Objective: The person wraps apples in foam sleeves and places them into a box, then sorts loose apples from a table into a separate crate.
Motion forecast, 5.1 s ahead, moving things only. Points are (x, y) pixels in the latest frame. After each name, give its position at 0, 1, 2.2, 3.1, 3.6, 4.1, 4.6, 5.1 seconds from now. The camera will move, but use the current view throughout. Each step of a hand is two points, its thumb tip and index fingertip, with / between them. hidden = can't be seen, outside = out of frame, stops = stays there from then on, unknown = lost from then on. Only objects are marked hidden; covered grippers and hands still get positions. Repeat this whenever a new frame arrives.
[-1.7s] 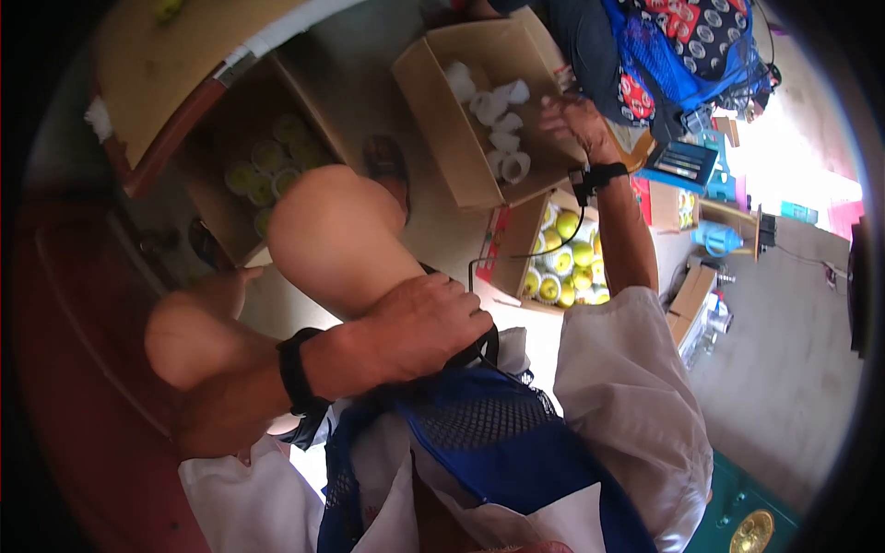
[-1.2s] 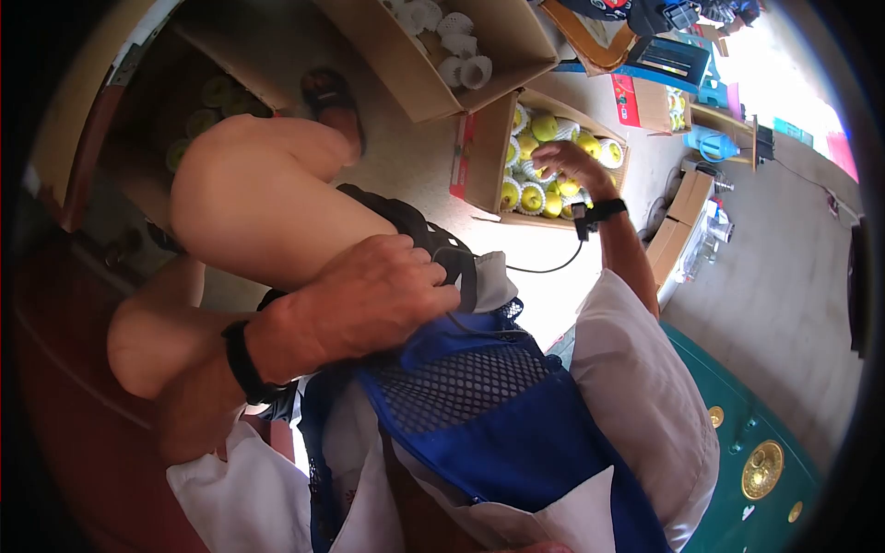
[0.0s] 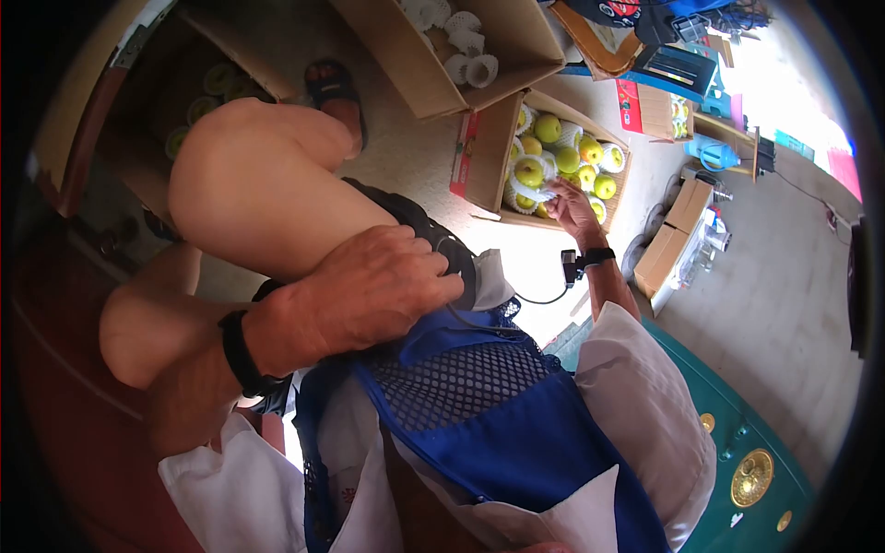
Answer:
bunch of white foam sleeves: (534, 180) (518, 184) (525, 191) (524, 151) (541, 136) (555, 144) (566, 107) (452, 45)
right hand: (553, 184)/(553, 181) (524, 177)/(532, 167) (539, 185)/(541, 179) (523, 155)/(521, 148) (546, 134)/(544, 118) (560, 152)/(559, 135) (567, 123)/(565, 103) (510, 29)/(506, 21)

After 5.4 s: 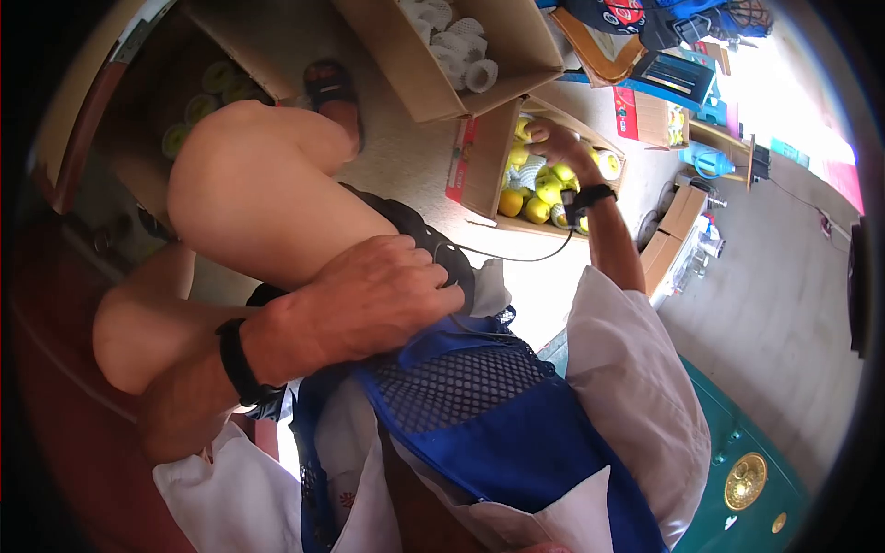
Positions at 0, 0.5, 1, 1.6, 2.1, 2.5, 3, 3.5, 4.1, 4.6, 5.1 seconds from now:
pair of green apples: hidden hidden hidden hidden hidden hidden hidden (558, 177) (561, 177) (565, 165) (505, 93)
left hand: (427, 306)/(428, 303) (428, 303)/(432, 299) (445, 308)/(444, 299) (365, 250)/(374, 210) (302, 226)/(302, 177) (308, 214)/(313, 162) (405, 312)/(403, 304) (425, 313)/(428, 305) (422, 306)/(428, 297) (419, 313)/(419, 306) (423, 308)/(419, 301)
right hand: (528, 145)/(526, 127) (499, 173)/(505, 145) (544, 121)/(551, 93) unknown

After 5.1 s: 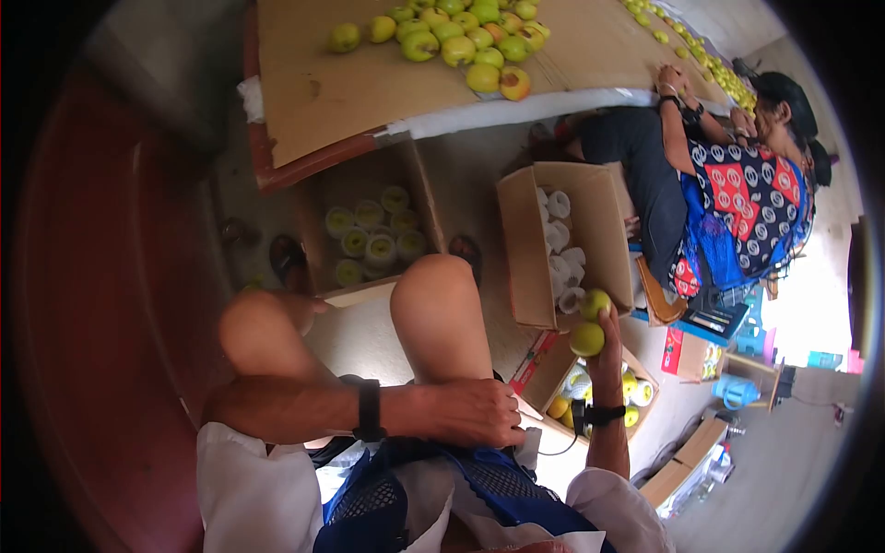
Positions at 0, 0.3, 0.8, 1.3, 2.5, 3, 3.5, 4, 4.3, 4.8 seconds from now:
pair of green apples: (590, 322) (504, 161) (386, 42) (399, 55) (405, 48) stops
pair of green apples: hidden hidden hidden hidden hidden hidden hidden (607, 361) (606, 360) (627, 414)
left hand: (501, 435)/(501, 430) (505, 425)/(504, 419) (509, 403)/(510, 393) (508, 401)/(512, 391) (513, 391)/(521, 383) (509, 392)/(515, 384) (500, 443)/(501, 438) (498, 439)/(496, 435) (493, 435)/(491, 431) (487, 442)/(482, 439)
right hand: (603, 315)/(597, 296) (502, 144)/(500, 118) (371, 58)/(370, 26) (411, 79)/(420, 41) (432, 67)/(431, 34) (491, 132)/(495, 108) (620, 364)/(636, 356) (599, 367)/(620, 357) (598, 359)/(619, 351) (633, 402)/(630, 401)

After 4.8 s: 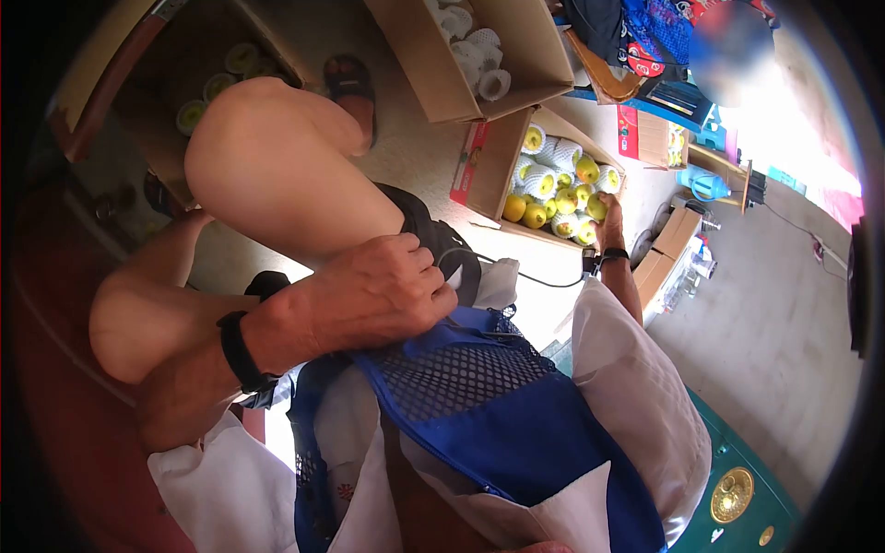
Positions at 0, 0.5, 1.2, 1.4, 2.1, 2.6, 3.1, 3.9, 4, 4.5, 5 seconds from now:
pair of green apples: (597, 207) (567, 211) outside hidden hidden hidden hidden hidden hidden hidden hidden
pair of yellow-green apples: hidden hidden hidden hidden hidden hidden hidden (587, 168) (583, 167) (609, 206) (595, 208)
left hand: (424, 301)/(416, 299) (427, 297)/(420, 291) (424, 269)/(428, 260) (407, 243)/(419, 224) (397, 229)/(406, 204) (412, 253)/(419, 238) (403, 260)/(409, 247) (410, 267)/(434, 253) (415, 268)/(436, 254) (428, 283)/(448, 272) (434, 278)/(446, 268)
right hand: (601, 192)/(596, 191) (559, 217)/(560, 200) outside unknown

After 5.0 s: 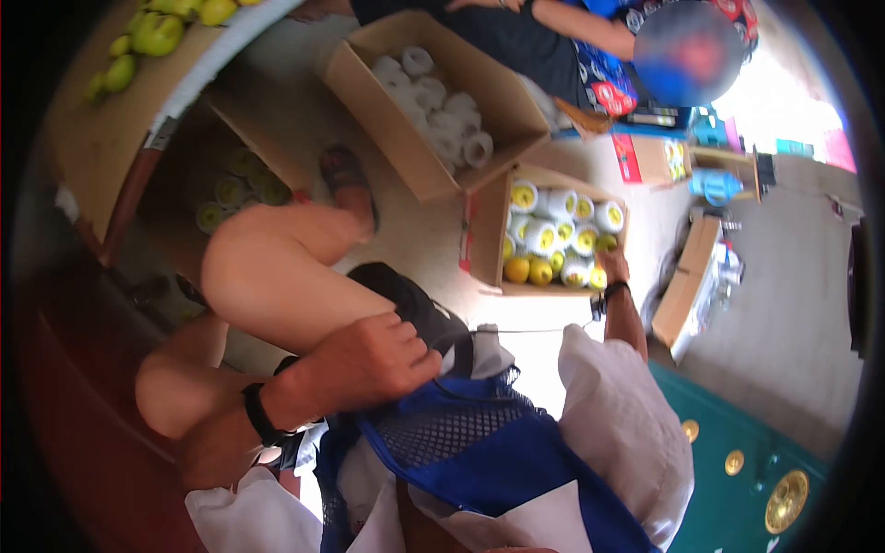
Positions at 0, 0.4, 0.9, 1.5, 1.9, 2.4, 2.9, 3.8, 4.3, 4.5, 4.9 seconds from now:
pair of yellow-green apples: (604, 249) (609, 247) (491, 133) outside hidden hidden hidden hidden hidden hidden hidden
left hand: (413, 368)/(421, 359) (412, 369)/(420, 361) (398, 361)/(393, 358) (353, 337)/(350, 324) (310, 322)/(302, 308) (372, 364)/(372, 353) (407, 378)/(414, 367) (403, 367)/(401, 362) (410, 366)/(410, 360) (411, 365)/(410, 360) (403, 362)/(406, 355)
right hand: (597, 249)/(613, 247) (601, 244)/(614, 240) (498, 116)/(475, 114) unknown

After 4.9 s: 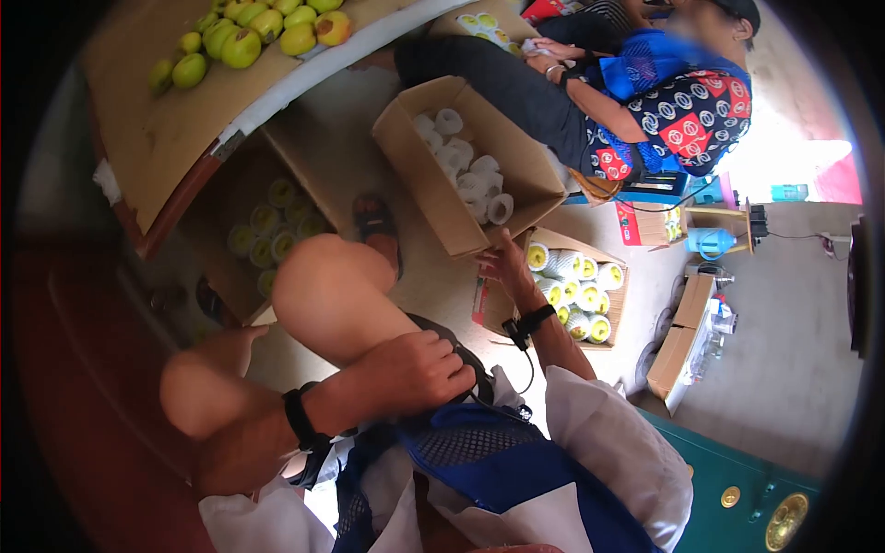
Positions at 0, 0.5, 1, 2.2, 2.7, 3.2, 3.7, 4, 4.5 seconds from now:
bunch of white foam sleeves: hidden hidden (551, 291) (552, 298) (573, 266) (574, 265) (605, 269) (603, 293) (577, 322)
right hand: (503, 232)/(488, 236) (524, 272)/(530, 266) (547, 290)/(566, 279) (549, 296)/(561, 293) (578, 267)/(585, 262) (580, 262)/(579, 260) (609, 270)/(606, 269) (608, 292)/(607, 288) (579, 323)/(580, 314)

